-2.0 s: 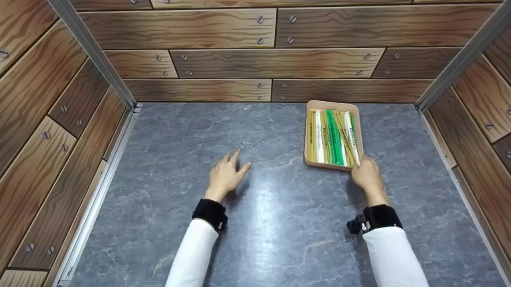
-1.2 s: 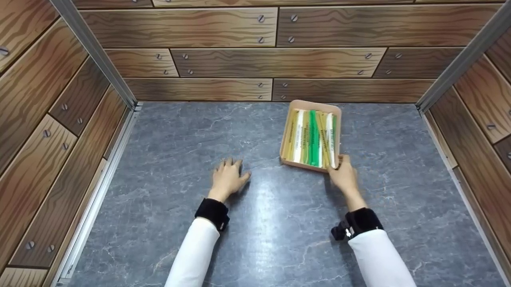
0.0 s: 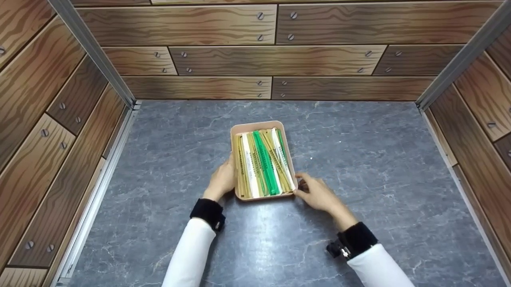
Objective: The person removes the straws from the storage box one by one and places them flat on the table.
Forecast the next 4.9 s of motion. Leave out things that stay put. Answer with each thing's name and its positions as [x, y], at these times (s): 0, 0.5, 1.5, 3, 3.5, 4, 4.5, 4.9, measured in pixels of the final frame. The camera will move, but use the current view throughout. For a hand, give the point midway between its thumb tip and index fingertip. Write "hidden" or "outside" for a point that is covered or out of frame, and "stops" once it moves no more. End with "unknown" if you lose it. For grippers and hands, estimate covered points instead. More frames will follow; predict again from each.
pink storage tray of straws: [263, 161] [268, 174] stops
tan paper-wrapped straw: [276, 161] [276, 161] [284, 171] [347, 165] [367, 167] [373, 166] stops
left hand: [245, 162] [251, 171] stops
right hand: [300, 186] [284, 185] [289, 180] [354, 168] [372, 168] [376, 167] [361, 158] [299, 173]

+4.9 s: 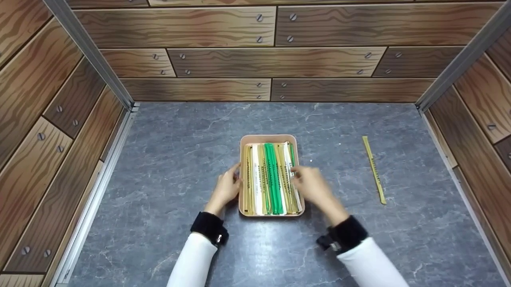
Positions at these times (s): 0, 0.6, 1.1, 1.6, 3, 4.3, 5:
tan paper-wrapped straw: hidden [281, 176] [281, 175] [281, 175] [314, 157] [366, 169] [365, 168]
right hand: [299, 176] [282, 191] [285, 189] [289, 186] [327, 168] [372, 176] [336, 168]

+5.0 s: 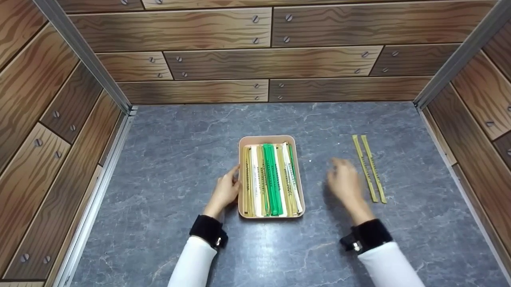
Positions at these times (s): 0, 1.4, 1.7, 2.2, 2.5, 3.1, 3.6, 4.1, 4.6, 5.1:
green paper-wrapped straw: hidden [271, 178] [272, 178] [279, 173] [283, 168] [313, 164] [341, 165] [358, 167] stops
right hand: [336, 168] [279, 187] [282, 186] [289, 182] [295, 179] [324, 174] [350, 175] [365, 174] [361, 170] [307, 175]

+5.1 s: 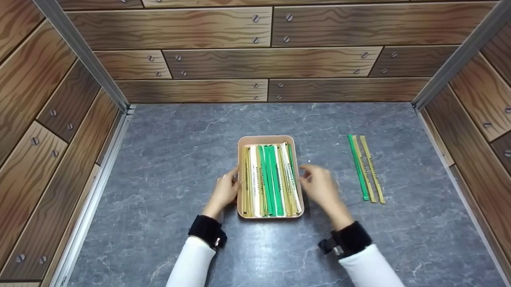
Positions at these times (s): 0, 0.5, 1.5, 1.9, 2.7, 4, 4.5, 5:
green paper-wrapped straw: [267, 179] [267, 179] [265, 179] [264, 179] [289, 161] [369, 167] stops
right hand: [306, 175] [278, 183] [270, 191] [271, 192] [297, 175] [377, 177] [376, 176] [327, 173]

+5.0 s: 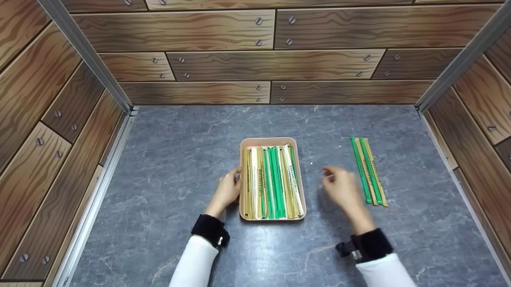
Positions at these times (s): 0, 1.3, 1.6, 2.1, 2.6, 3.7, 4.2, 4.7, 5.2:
white paper-wrapped straw: [293, 179] [284, 178] [284, 178] [287, 179] [308, 171] [363, 171] [358, 170] stops
right hand: [329, 176] [294, 191] [292, 190] [293, 183] [315, 179] [369, 178] [365, 175] [359, 172] [310, 179]

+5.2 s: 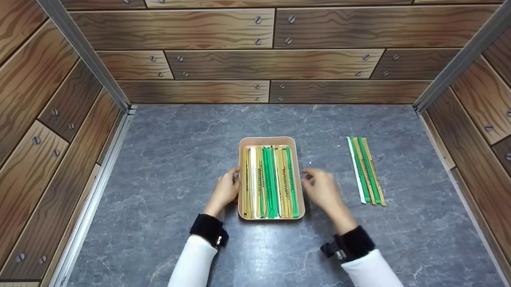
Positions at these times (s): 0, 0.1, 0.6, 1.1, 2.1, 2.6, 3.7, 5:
tan paper-wrapped straw: hidden hidden hidden [280, 179] [279, 178] [300, 171] [349, 170] [352, 171]
right hand: [309, 178] [300, 182] [291, 189] [290, 195] [285, 188] [304, 178] [357, 177] [311, 181]

